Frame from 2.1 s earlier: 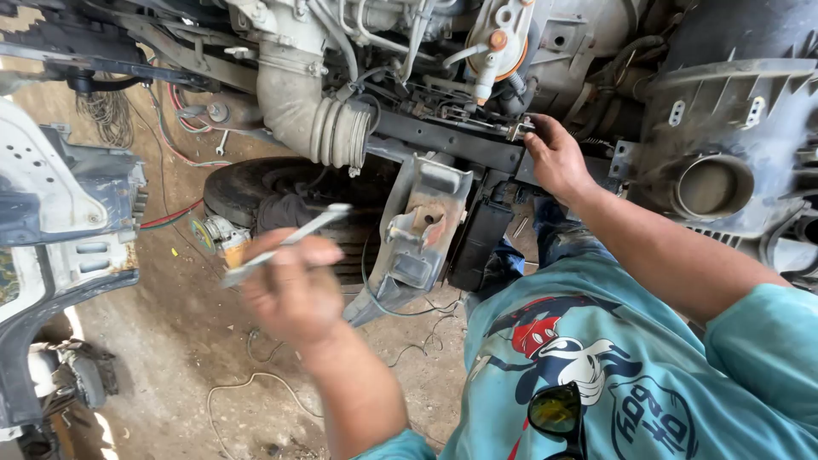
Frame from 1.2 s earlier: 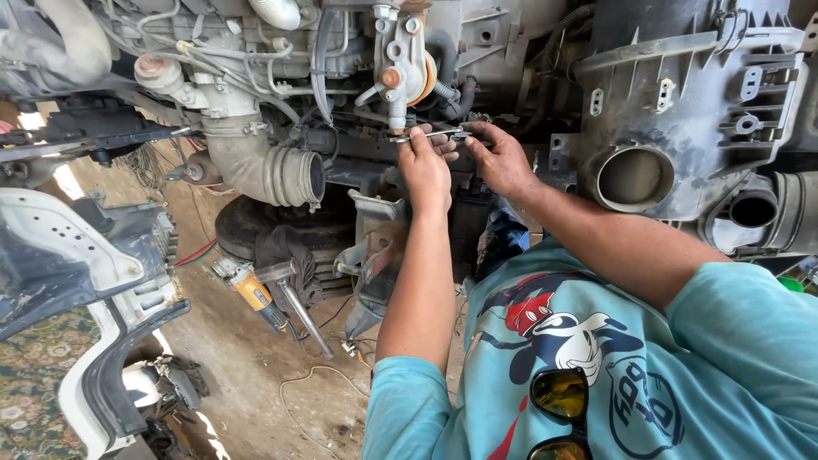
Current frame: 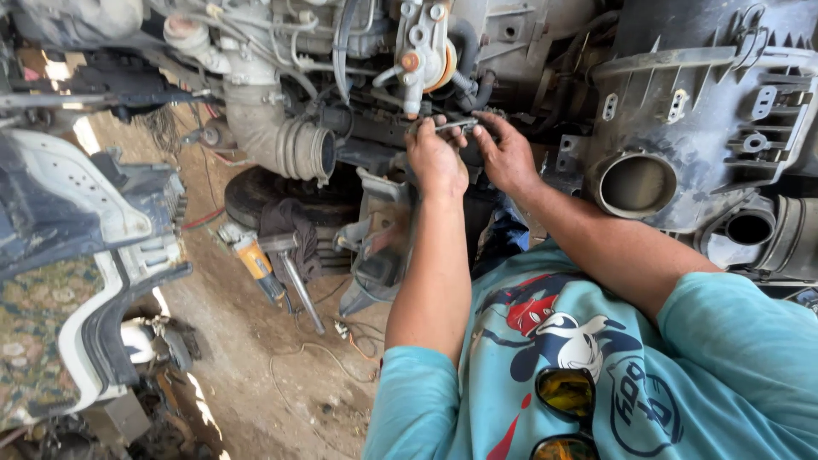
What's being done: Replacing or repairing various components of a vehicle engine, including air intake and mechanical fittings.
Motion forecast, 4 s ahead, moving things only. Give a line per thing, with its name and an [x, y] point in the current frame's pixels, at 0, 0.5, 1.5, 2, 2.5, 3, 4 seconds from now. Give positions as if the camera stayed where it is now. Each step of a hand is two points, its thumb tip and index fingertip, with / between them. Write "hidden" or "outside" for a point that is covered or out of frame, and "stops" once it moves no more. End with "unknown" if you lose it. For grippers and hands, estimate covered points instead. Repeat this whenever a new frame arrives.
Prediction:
silver wrench: [445, 126] [478, 147] [449, 183] [443, 193] [445, 136] [441, 134] [437, 124]
metal line fitting with small bracket: [473, 125] [470, 131] [465, 140] [467, 140] [471, 132] [469, 132] [464, 135]
left hand: [429, 121]/[430, 117] [484, 143]/[474, 138] [459, 178]/[451, 172] [456, 188]/[448, 183] [444, 127]/[443, 126] [422, 131]/[424, 129] [418, 109]/[415, 111]
right hand: [475, 130]/[476, 113] [472, 144]/[469, 122] [470, 143]/[468, 142] [468, 141]/[470, 149] [474, 140]/[472, 126] [472, 138]/[476, 129] [472, 141]/[475, 136]

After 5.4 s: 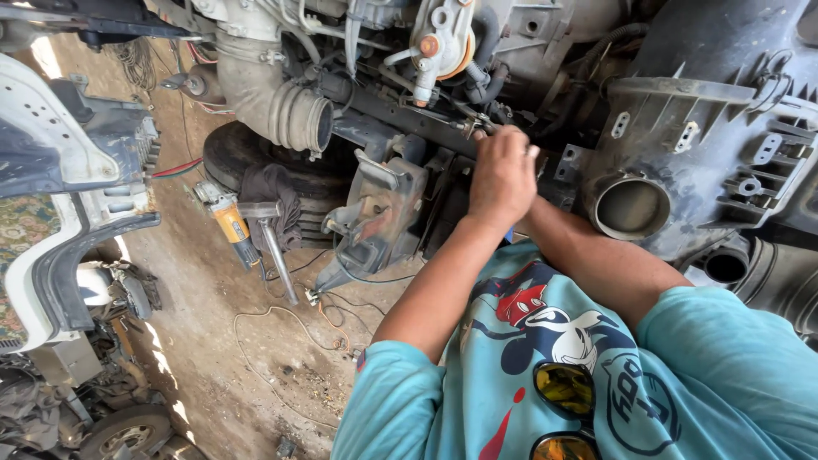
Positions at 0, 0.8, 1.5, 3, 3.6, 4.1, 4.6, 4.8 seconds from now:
silver wrench: [511, 139] [454, 122] [452, 117] [479, 125] [452, 118] [468, 127] [499, 122] [457, 121]
left hand: [528, 146]/[521, 140] [439, 116]/[442, 116] [433, 102]/[432, 99] [499, 116]/[489, 111] [426, 109]/[428, 106] [465, 117]/[464, 117] [519, 124]/[513, 114] [442, 113]/[439, 109]
right hand: [514, 151]/[510, 129] [480, 129]/[476, 127] [479, 127]/[476, 129] [493, 128]/[486, 140] [479, 128]/[476, 135] [486, 130]/[482, 135] [477, 136]/[482, 134] [477, 131]/[477, 134]

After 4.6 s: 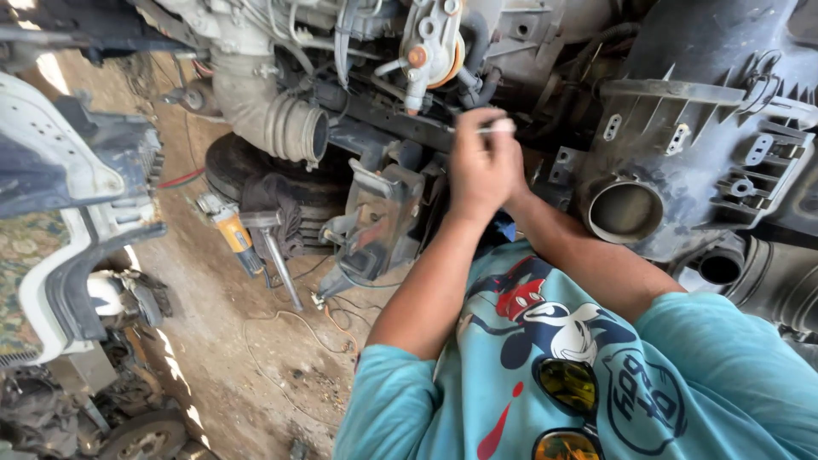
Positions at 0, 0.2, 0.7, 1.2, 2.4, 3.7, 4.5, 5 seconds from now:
silver wrench: [483, 129] [444, 129] [443, 128] [442, 125] hidden hidden hidden hidden
metal line fitting with small bracket: [469, 132] [467, 133] [466, 129] [466, 132] hidden hidden [489, 133] [488, 131]
left hand: [502, 131]/[496, 121] [429, 121]/[426, 118] [434, 124]/[432, 119] [415, 116]/[415, 112] [502, 120]/[501, 123] [476, 127]/[477, 115] stops
right hand: [467, 141]/[473, 139] [467, 137]/[468, 140] [466, 134]/[466, 140] [467, 134]/[467, 146] [471, 144]/[473, 132] [482, 133]/[477, 135] stops

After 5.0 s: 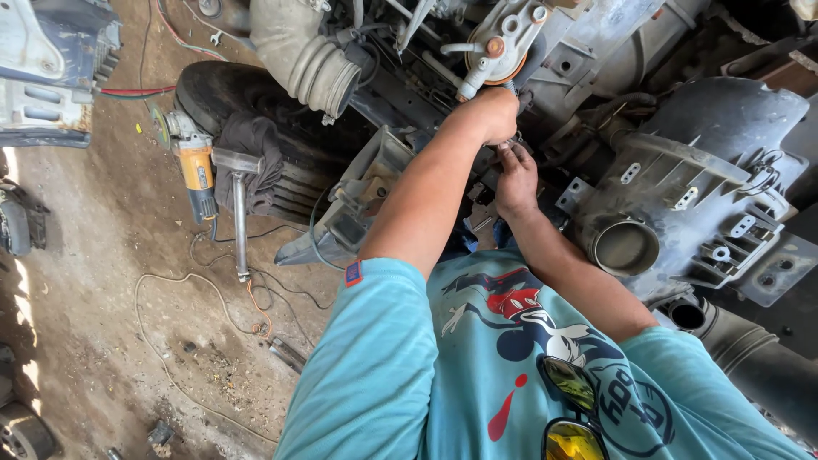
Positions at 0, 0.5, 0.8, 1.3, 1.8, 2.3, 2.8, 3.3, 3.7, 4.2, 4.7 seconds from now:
right hand: [504, 144]/[495, 143] [505, 146]/[498, 142] [506, 146]/[499, 142] [507, 144]/[498, 141] [508, 144]/[499, 141] [511, 144]/[502, 140] stops

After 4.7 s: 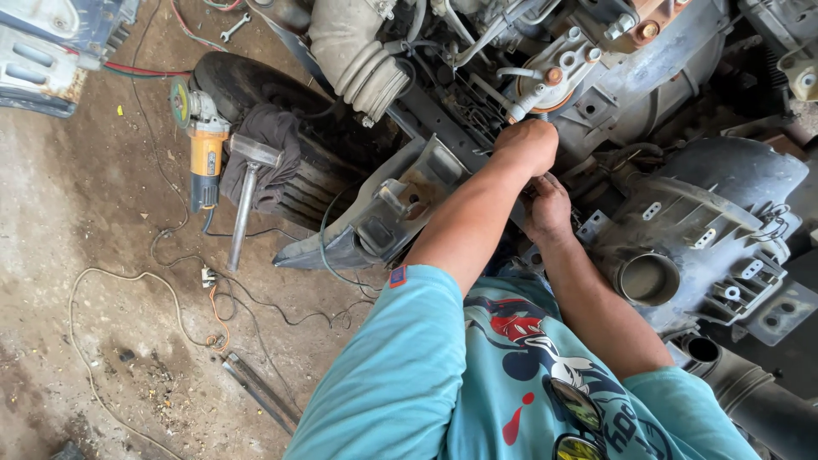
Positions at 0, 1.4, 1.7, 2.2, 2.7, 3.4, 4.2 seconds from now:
silver wrench: hidden hidden hidden hidden hidden [577, 126] [519, 188]
left hand: [536, 155]/[536, 149] [545, 151]/[543, 144] [554, 142]/[553, 138] [554, 151]/[545, 143] [548, 151]/[543, 144] [590, 133]/[575, 129] [529, 192]/[526, 182]
right hand: [535, 173]/[527, 168] [543, 170]/[535, 166] [545, 167]/[537, 163] [544, 165]/[535, 168] [545, 164]/[534, 163] [541, 167]/[533, 164] [540, 177]/[543, 160]

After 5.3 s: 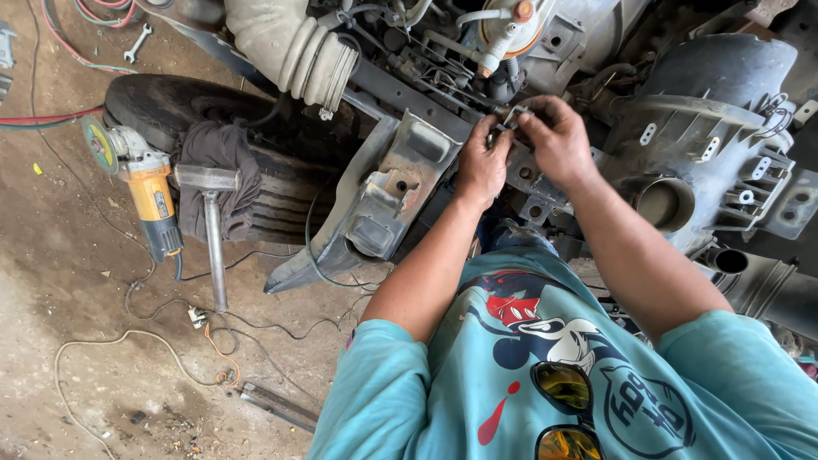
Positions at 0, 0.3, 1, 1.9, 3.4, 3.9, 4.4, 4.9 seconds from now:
silver wrench: [495, 133] [487, 145] [476, 152] [477, 151] [493, 110] [486, 123] [529, 91] [535, 63]
metal line fitting with small bracket: [514, 116] [528, 76] [523, 89] [524, 76] [520, 85] [522, 80] hidden hidden
left hand: [508, 132]/[508, 122] [505, 141]/[505, 130] [494, 146]/[496, 148] [497, 147]/[498, 149] [517, 102]/[514, 95] [510, 112]/[509, 114] [542, 83]/[538, 76] [559, 59]/[548, 54]
right hand: [520, 117]/[522, 108] [534, 79]/[534, 70] [529, 87]/[528, 83] [529, 71]/[531, 74] [536, 89]/[526, 74] [535, 85]/[525, 69] [538, 80]/[535, 80] [539, 63]/[537, 58]

